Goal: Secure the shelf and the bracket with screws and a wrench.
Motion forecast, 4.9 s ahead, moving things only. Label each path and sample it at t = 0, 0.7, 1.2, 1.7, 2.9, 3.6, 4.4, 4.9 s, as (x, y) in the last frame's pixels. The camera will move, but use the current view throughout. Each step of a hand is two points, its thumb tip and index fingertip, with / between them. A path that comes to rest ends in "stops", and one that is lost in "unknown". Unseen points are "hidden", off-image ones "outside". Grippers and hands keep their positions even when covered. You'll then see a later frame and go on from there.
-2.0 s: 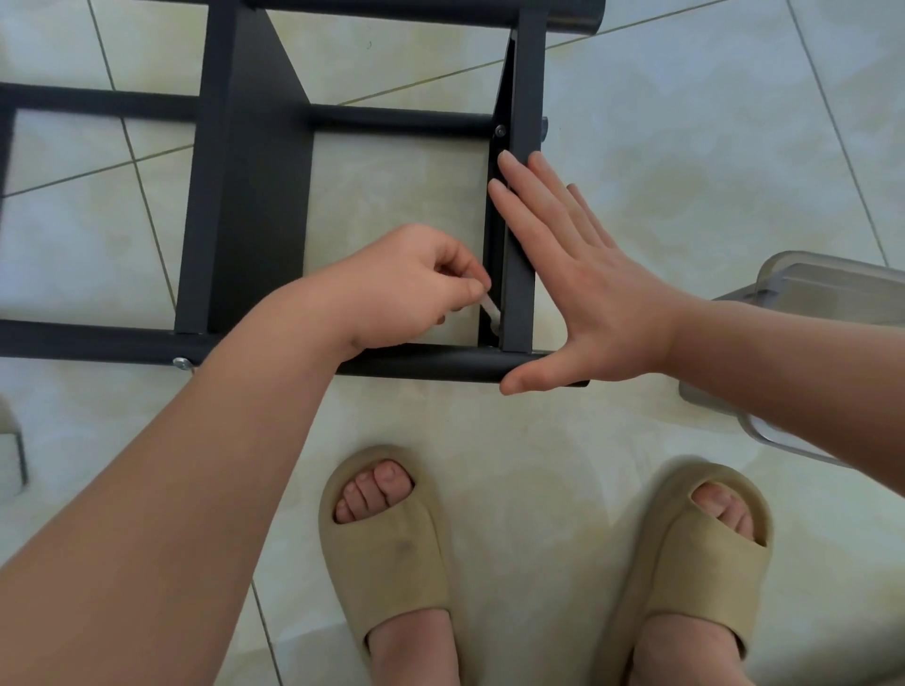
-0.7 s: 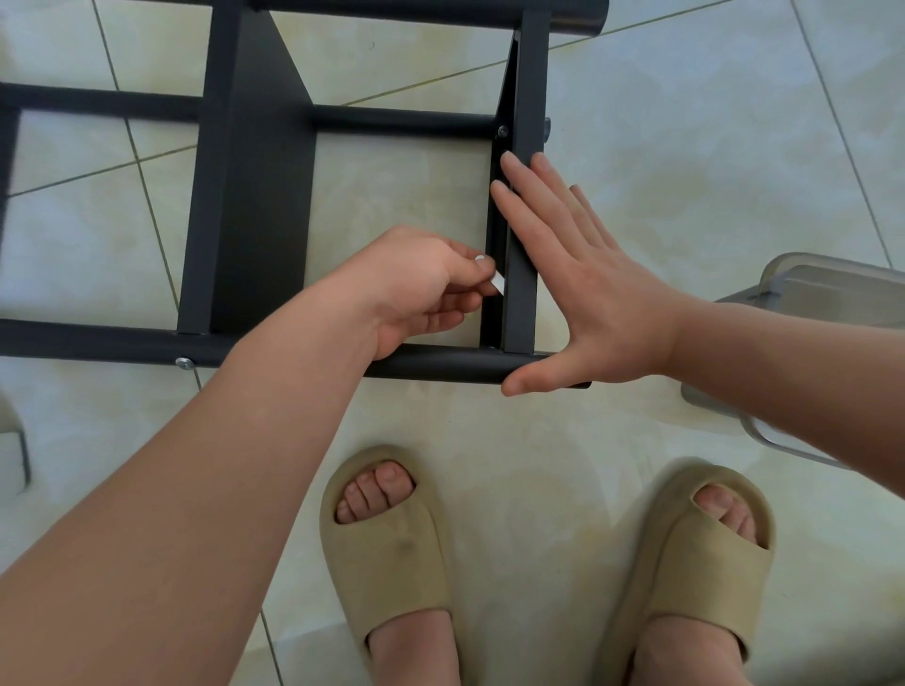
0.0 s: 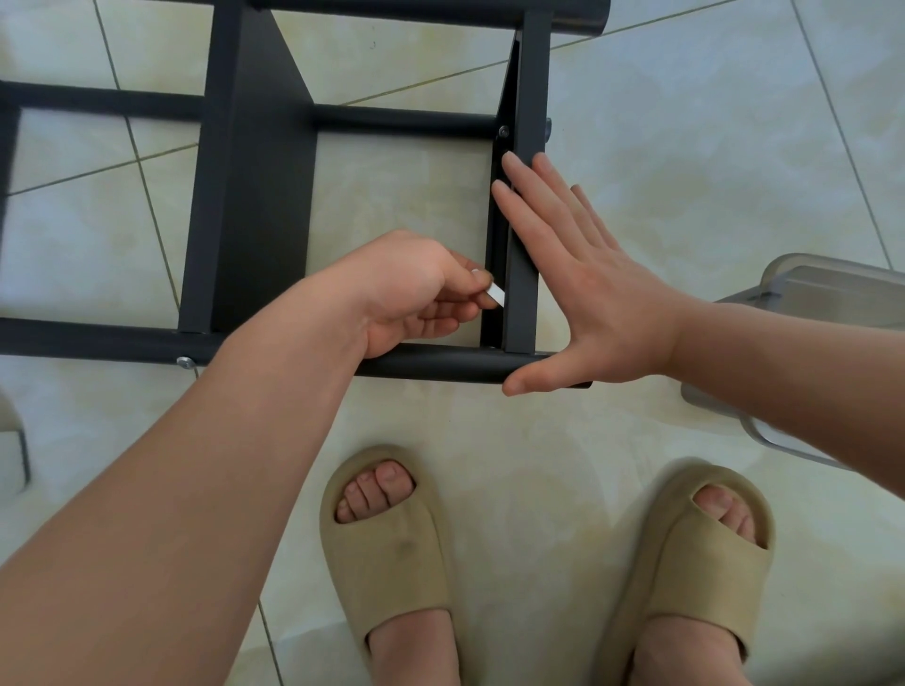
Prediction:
black metal shelf rack: (252, 184) (252, 183) (252, 184) (240, 158) (5, 244) outside outside outside
small silver wrench: (493, 293) (486, 307) (483, 322) (449, 294) outside outside outside outside
left hand: (486, 282)/(493, 284) (469, 309)/(479, 312) (466, 329)/(477, 336) (426, 301)/(436, 306) (460, 57)/(439, 84) outside outside outside
right hand: (487, 376)/(497, 185) (486, 375)/(497, 187) (486, 375)/(497, 187) (500, 371)/(495, 189) (648, 360)/(716, 188) outside/(841, 672) outside outside/(857, 607)

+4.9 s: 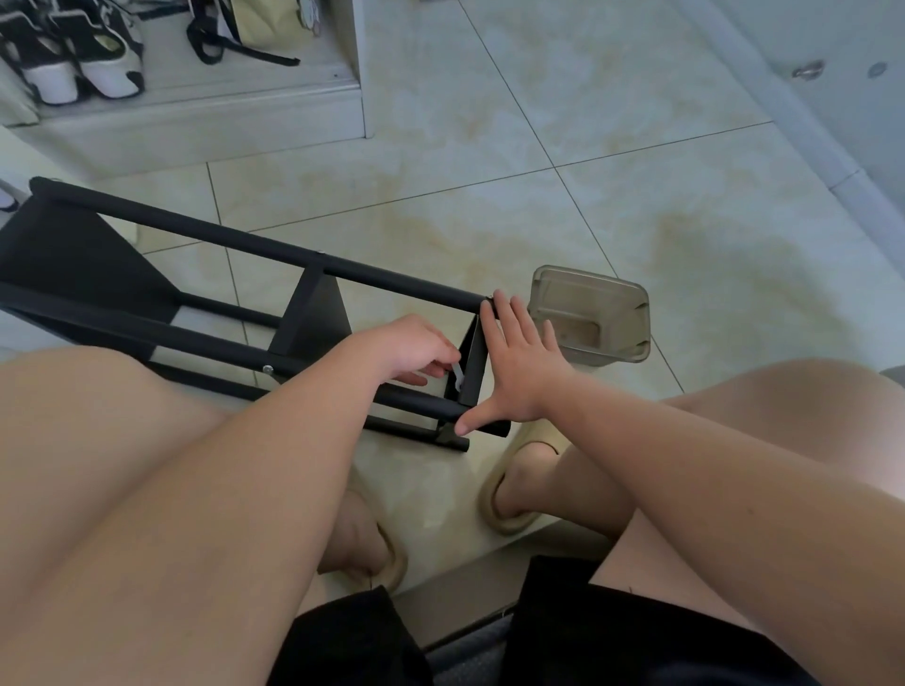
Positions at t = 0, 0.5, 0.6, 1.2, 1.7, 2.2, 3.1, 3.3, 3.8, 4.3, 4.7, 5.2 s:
small silver wrench: (455, 369) (464, 359) (463, 359) (458, 366) (457, 370) (454, 375) (448, 386) (447, 388) (444, 383) (451, 369) (456, 361) (456, 364)
left hand: (457, 355)/(457, 358) (465, 350)/(464, 349) (465, 349)/(463, 349) (455, 355)/(456, 360) (450, 361)/(446, 379) (446, 362)/(448, 374) (438, 383)/(439, 398) (437, 385)/(438, 392) (434, 380)/(431, 392) (462, 358)/(458, 354) (451, 345)/(454, 348) (452, 347)/(455, 354)

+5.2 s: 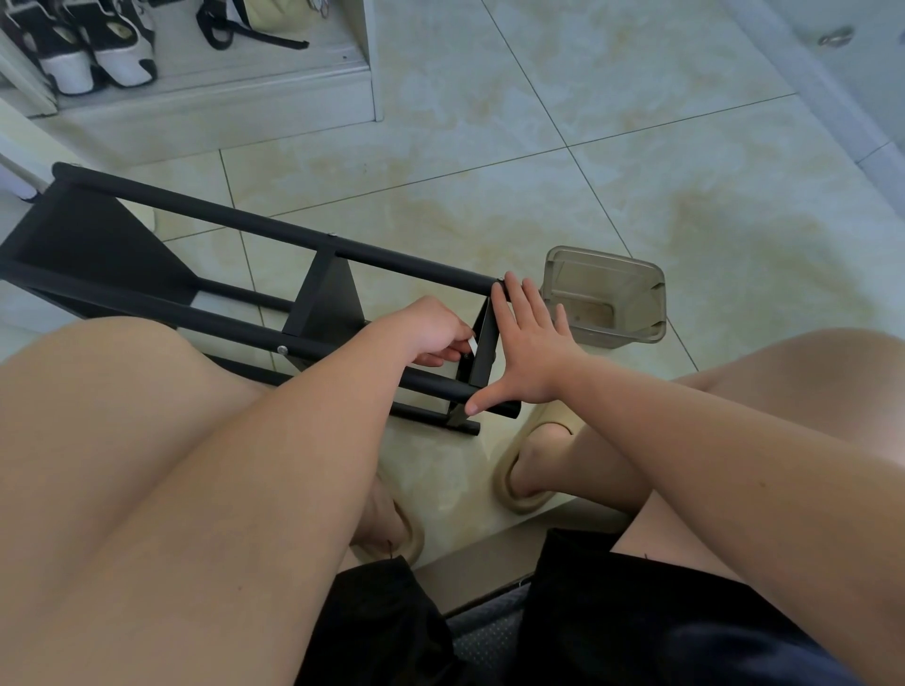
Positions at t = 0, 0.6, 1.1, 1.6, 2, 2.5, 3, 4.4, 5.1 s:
small silver wrench: (471, 344) (468, 352) (466, 356) (464, 362) (463, 368) (460, 370) (465, 359) stops
left hand: (467, 326)/(469, 334) (461, 337)/(467, 348) (457, 340)/(463, 355) (451, 356)/(451, 374) (449, 366)/(441, 376) (451, 369)/(438, 370) (466, 348)/(466, 349) (468, 335)/(468, 342) (459, 340)/(463, 350)

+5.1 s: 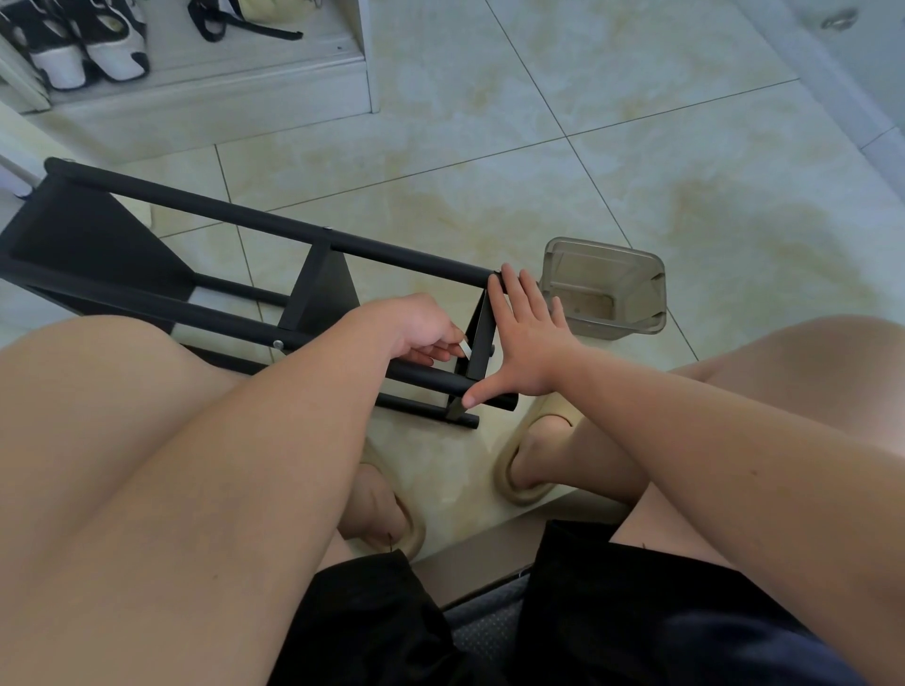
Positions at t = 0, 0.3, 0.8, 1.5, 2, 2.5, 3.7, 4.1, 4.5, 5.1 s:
black metal shelf rack: (315, 293) (316, 293) (317, 293) (317, 294) (317, 294) (291, 299) (440, 281) (437, 296) (431, 294) (438, 286)
small silver wrench: (465, 348) (464, 348) (463, 347) (460, 357) (458, 363) (405, 253) (416, 295) (419, 319) (426, 329) (439, 314)
left hand: (457, 333)/(462, 342) (458, 334)/(462, 344) (456, 334)/(459, 344) (448, 353)/(449, 370) (446, 362)/(444, 367) (378, 256)/(379, 265) (387, 304)/(391, 313) (389, 317)/(396, 331) (397, 327)/(395, 342) (433, 303)/(431, 311)
right hand: (457, 402)/(494, 275) (456, 403)/(494, 275) (456, 404)/(494, 276) (455, 404)/(494, 275) (456, 404)/(493, 276) (434, 346)/(456, 263) (457, 322)/(473, 318) (453, 349)/(468, 288) (458, 354)/(431, 233) (458, 351)/(432, 235)

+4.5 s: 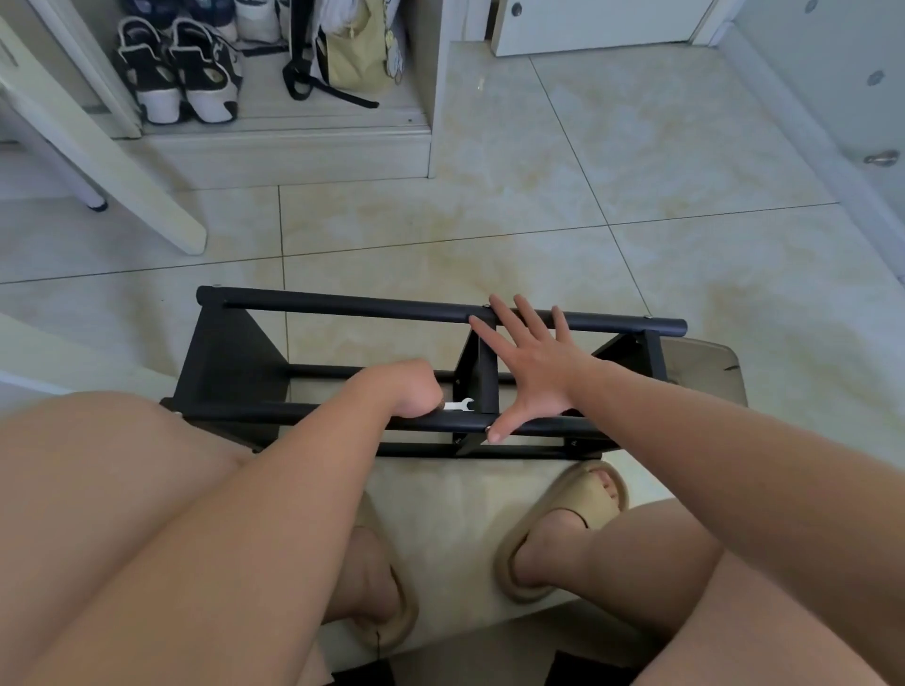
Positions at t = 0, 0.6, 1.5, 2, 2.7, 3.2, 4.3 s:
small silver wrench: (455, 406) (470, 393) (473, 372) (473, 376) (474, 377) (473, 382) (470, 400)
left hand: (426, 400)/(421, 414) (467, 382)/(463, 389) (467, 361)/(471, 366) (465, 363)/(468, 369) (468, 364)/(472, 370) (459, 369)/(468, 379) (458, 404)/(463, 402)

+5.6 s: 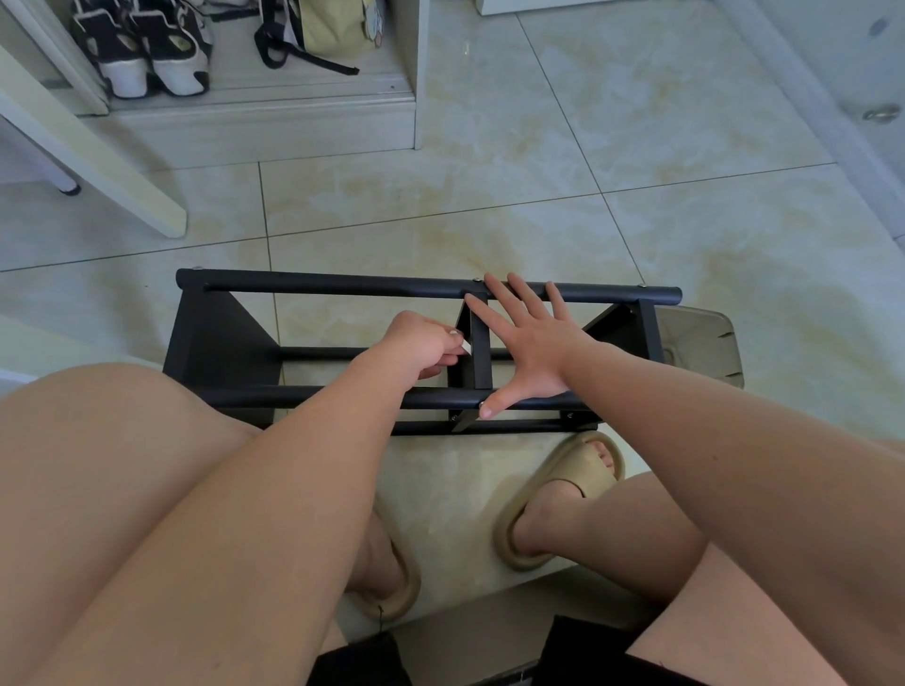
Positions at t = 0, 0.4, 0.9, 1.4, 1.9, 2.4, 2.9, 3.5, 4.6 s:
small silver wrench: (465, 345) (466, 353) (465, 355) (465, 359) (464, 364) (463, 371) (464, 376) (463, 365) (465, 354)
left hand: (457, 334)/(459, 337) (460, 339)/(460, 343) (461, 345)/(459, 353) (454, 348)/(461, 355) (451, 358)/(458, 365) (453, 369)/(461, 380) (453, 377)/(457, 378) (454, 364)/(462, 365) (457, 338)/(463, 344)

